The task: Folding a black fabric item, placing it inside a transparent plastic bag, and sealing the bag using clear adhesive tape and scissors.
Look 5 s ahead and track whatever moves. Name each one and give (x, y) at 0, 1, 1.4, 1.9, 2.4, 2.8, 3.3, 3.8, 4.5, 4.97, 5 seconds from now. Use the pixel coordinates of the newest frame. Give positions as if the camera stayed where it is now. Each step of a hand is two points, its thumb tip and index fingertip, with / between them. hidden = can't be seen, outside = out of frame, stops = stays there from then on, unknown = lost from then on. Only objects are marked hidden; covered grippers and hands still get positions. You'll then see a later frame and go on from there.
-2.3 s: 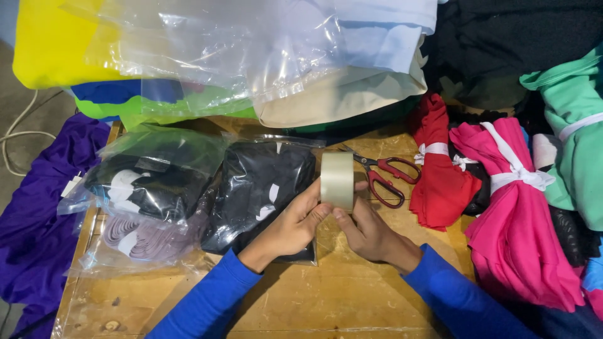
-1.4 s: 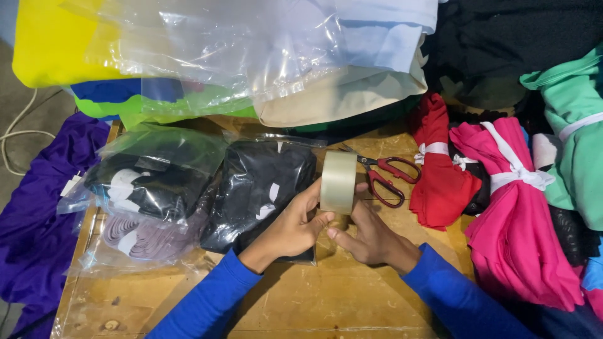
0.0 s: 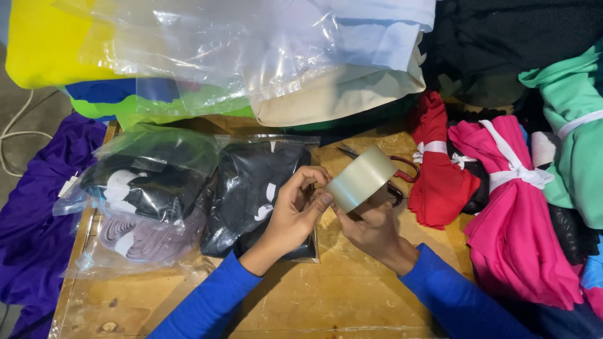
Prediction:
roll of clear adhesive tape: (361, 179) (374, 181) (366, 185) (352, 181) (351, 183) (350, 179) stops
left hand: (329, 190)/(324, 186) (339, 200)/(340, 198) (332, 201)/(334, 183) (335, 210)/(346, 182) (330, 219)/(335, 205) (329, 218)/(339, 198) (329, 211)/(344, 186) (339, 210)/(343, 178) (333, 215)/(347, 184) (332, 202)/(343, 173) (332, 201)/(343, 170)
right hand: (340, 208)/(342, 209) (347, 191)/(350, 193) (341, 202)/(336, 204) (329, 204)/(329, 208) (328, 207)/(327, 206) (329, 207)/(329, 201) (332, 212)/(329, 204) (330, 207)/(325, 201) (333, 205)/(335, 207) (337, 204)/(334, 203) (338, 203)/(335, 202)

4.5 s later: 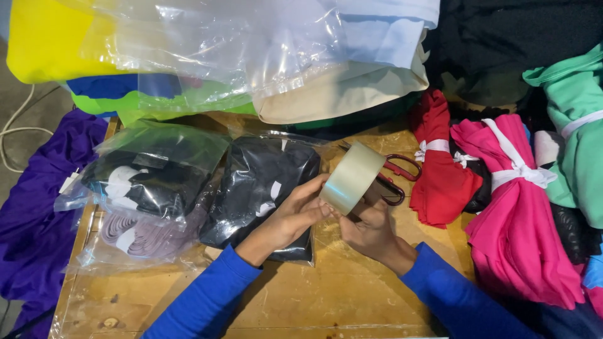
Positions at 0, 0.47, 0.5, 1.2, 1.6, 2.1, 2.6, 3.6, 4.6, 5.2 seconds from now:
roll of clear adhesive tape: (352, 178) (351, 175) (352, 176) (375, 175) (374, 174) (368, 176) (341, 172) (344, 182) (345, 199) (332, 175)
left hand: (335, 213)/(348, 182) (333, 200)/(344, 171) (333, 199)/(344, 168) (343, 196)/(343, 195) (341, 197)/(341, 194) (336, 201)/(338, 200) (335, 190)/(324, 158) (334, 198)/(332, 163) (319, 181)/(327, 177) (333, 199)/(340, 180)
right hand: (335, 203)/(336, 205) (338, 202)/(335, 201) (339, 201)/(336, 200) (355, 188)/(353, 196) (362, 183)/(360, 196) (359, 191)/(358, 205) (342, 191)/(353, 166) (354, 184)/(352, 182) (343, 221)/(332, 206) (344, 201)/(341, 179)

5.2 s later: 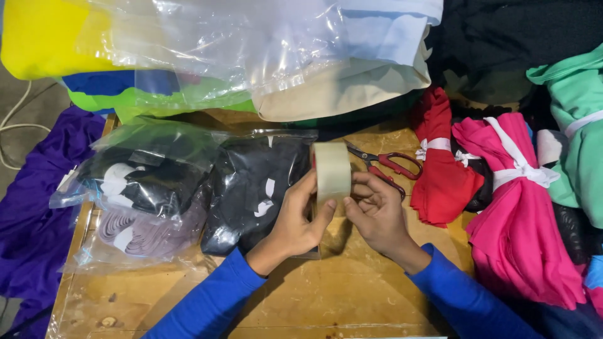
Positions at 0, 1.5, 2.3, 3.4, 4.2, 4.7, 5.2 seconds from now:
roll of clear adhesive tape: (332, 174) (333, 185) (337, 187) (338, 192) (333, 172) (341, 186) (342, 187)
left hand: (333, 198)/(340, 179) (336, 211)/(343, 197) (337, 211)/(347, 190) (333, 208)/(338, 216) (331, 188)/(333, 191) (337, 194)/(340, 180) (342, 196)/(345, 181)
right hand: (344, 200)/(341, 178) (348, 205)/(332, 204) (347, 210)/(337, 202) (350, 201)/(340, 220) (353, 193)/(368, 172) (352, 183)/(348, 176) (354, 184)/(354, 183)

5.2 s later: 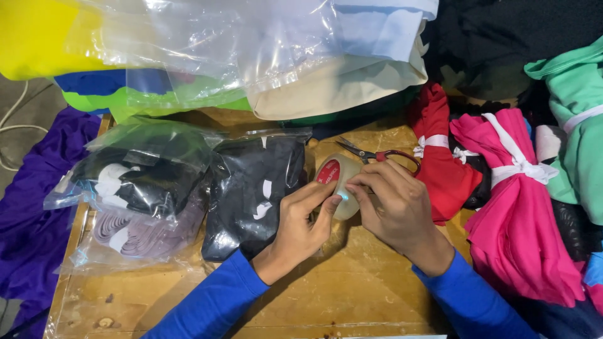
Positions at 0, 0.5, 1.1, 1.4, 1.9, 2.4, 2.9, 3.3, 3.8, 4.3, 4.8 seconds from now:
left hand: (338, 194)/(342, 179) (347, 201)/(347, 184) (350, 201)/(350, 189) (340, 194)/(345, 182) (339, 196)/(342, 181) (342, 199)/(346, 185) (343, 199)/(346, 185) (344, 197)/(347, 183) (342, 195)/(348, 182) (335, 189)/(343, 178) (326, 185)/(338, 175)
right hand: (351, 182)/(351, 181) (355, 182)/(362, 188) (361, 186)/(363, 193) (370, 184)/(361, 180) (355, 183)/(352, 184) (357, 184)/(359, 188) (357, 184)/(360, 188) (359, 183)/(359, 186) (361, 182)/(361, 183) (381, 172)/(365, 173) (349, 181)/(352, 172)

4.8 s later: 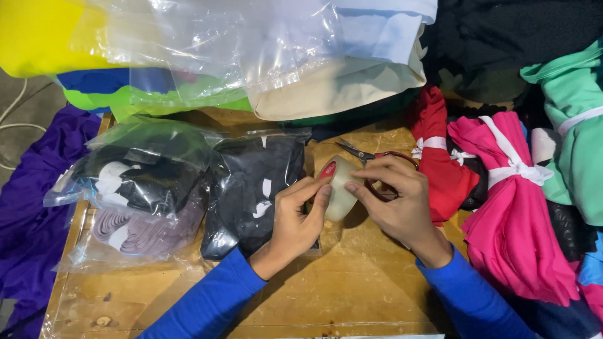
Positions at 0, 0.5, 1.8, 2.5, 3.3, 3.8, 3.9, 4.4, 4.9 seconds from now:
left hand: (326, 184)/(338, 174) (329, 186)/(340, 176) (336, 188)/(344, 179) (333, 188)/(342, 181) (340, 195)/(348, 185) stops
right hand: (349, 180)/(352, 171) (351, 179)/(354, 180) (373, 172)/(362, 187) (351, 178)/(360, 186) (353, 182)/(361, 188) (353, 184)/(364, 190) (353, 182)/(362, 187) (352, 180)/(356, 180) (353, 180)/(358, 183)

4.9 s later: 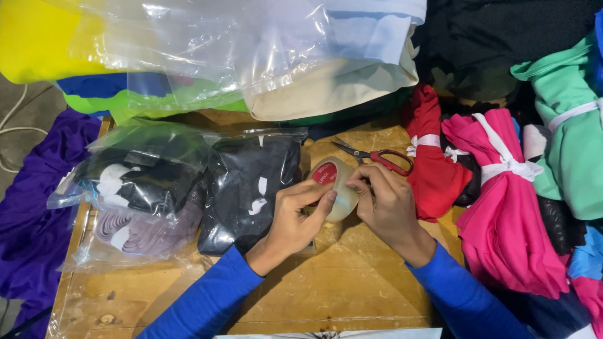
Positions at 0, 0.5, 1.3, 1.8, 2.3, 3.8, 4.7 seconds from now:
right hand: (347, 179)/(352, 182) (349, 179)/(354, 183) (351, 176)/(357, 184) (351, 178)/(358, 185) (357, 174)/(361, 184) (352, 173)/(358, 185) (356, 167)/(355, 185)

